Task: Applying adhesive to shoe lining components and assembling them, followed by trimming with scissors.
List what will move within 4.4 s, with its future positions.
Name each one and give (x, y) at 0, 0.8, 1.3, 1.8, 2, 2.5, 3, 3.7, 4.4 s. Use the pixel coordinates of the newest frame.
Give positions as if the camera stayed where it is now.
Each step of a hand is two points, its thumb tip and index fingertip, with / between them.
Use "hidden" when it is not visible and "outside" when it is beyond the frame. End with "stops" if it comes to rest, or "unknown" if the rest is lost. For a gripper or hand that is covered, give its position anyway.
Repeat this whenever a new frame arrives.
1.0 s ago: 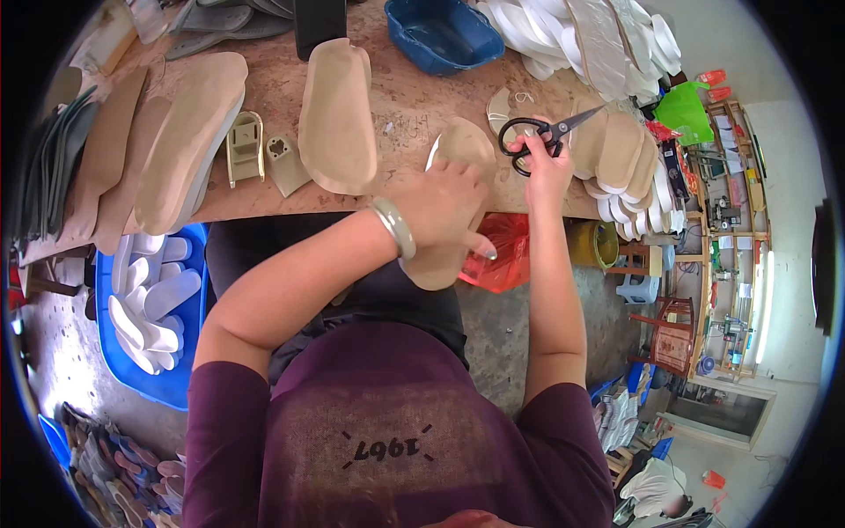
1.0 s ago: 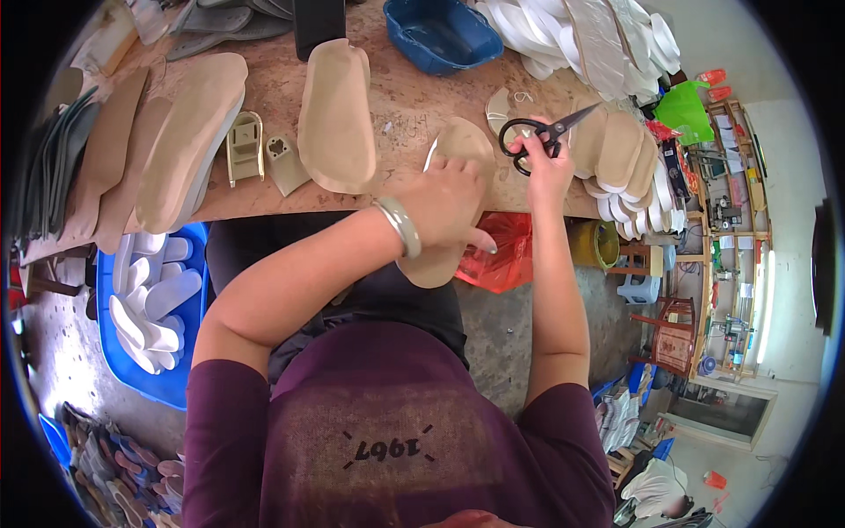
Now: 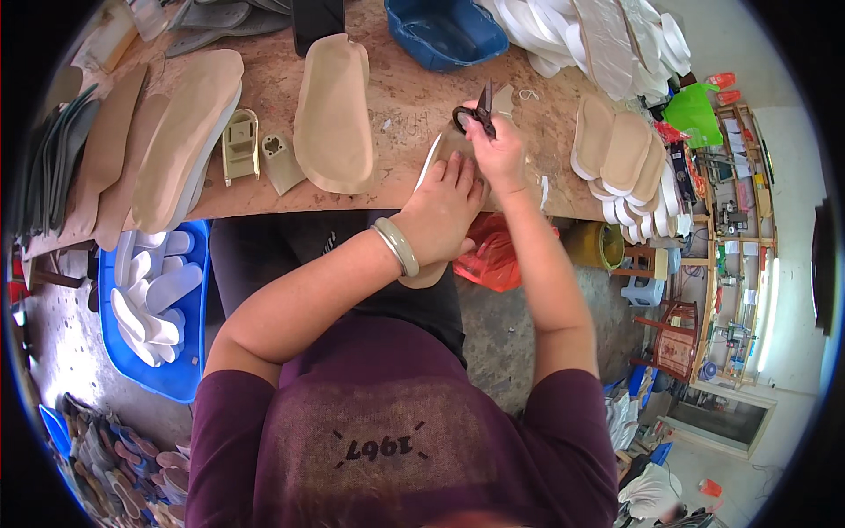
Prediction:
black scissors: (481, 116) (501, 206) (523, 187) (510, 174) (538, 158) (531, 119) (496, 121) (450, 122) (457, 98)
white insole with tan lining: (445, 202) (453, 167) stops
left hand: (467, 238)/(476, 178) (473, 257)/(490, 219) (472, 245)/(493, 217) (471, 247)/(494, 217) (473, 250)/(498, 214) (462, 219)/(476, 203) (464, 221)/(477, 205) (461, 227)/(478, 210) (460, 223)/(472, 210)
right hand: (468, 121)/(468, 112) (506, 204)/(501, 194) (513, 187)/(508, 178) (504, 174)/(500, 162) (517, 164)/(518, 147) (500, 122)/(501, 110) (483, 125)/(487, 109) (444, 124)/(442, 111) (442, 109)/(441, 94)

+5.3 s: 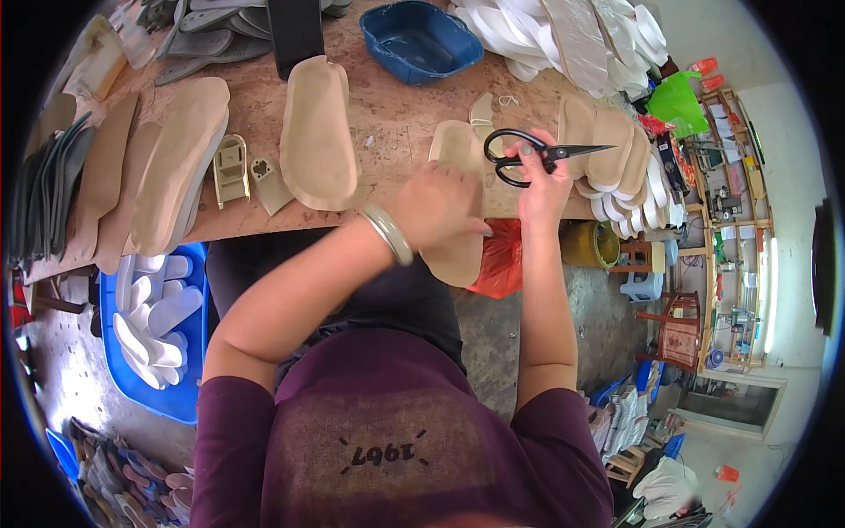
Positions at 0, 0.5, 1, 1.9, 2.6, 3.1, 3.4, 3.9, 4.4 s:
black scissors: (544, 154) (471, 167) (484, 158) (518, 156) (531, 169) (491, 185) (510, 168) (515, 158) (497, 157)
white insole with tan lining: (454, 202) (452, 206) (451, 207) (438, 181) (437, 187) stops
left hand: (470, 242)/(468, 190) (487, 263)/(475, 195) (483, 262)/(475, 195) (467, 246)/(468, 192) (460, 227)/(474, 190) stops
right hand: (524, 146)/(532, 130) (473, 162)/(461, 144) (480, 157)/(478, 140) (512, 158)/(506, 143) (508, 170)/(508, 150) (493, 178)/(485, 158) (488, 171)/(487, 153) (487, 169)/(485, 149) (479, 162)/(474, 145)

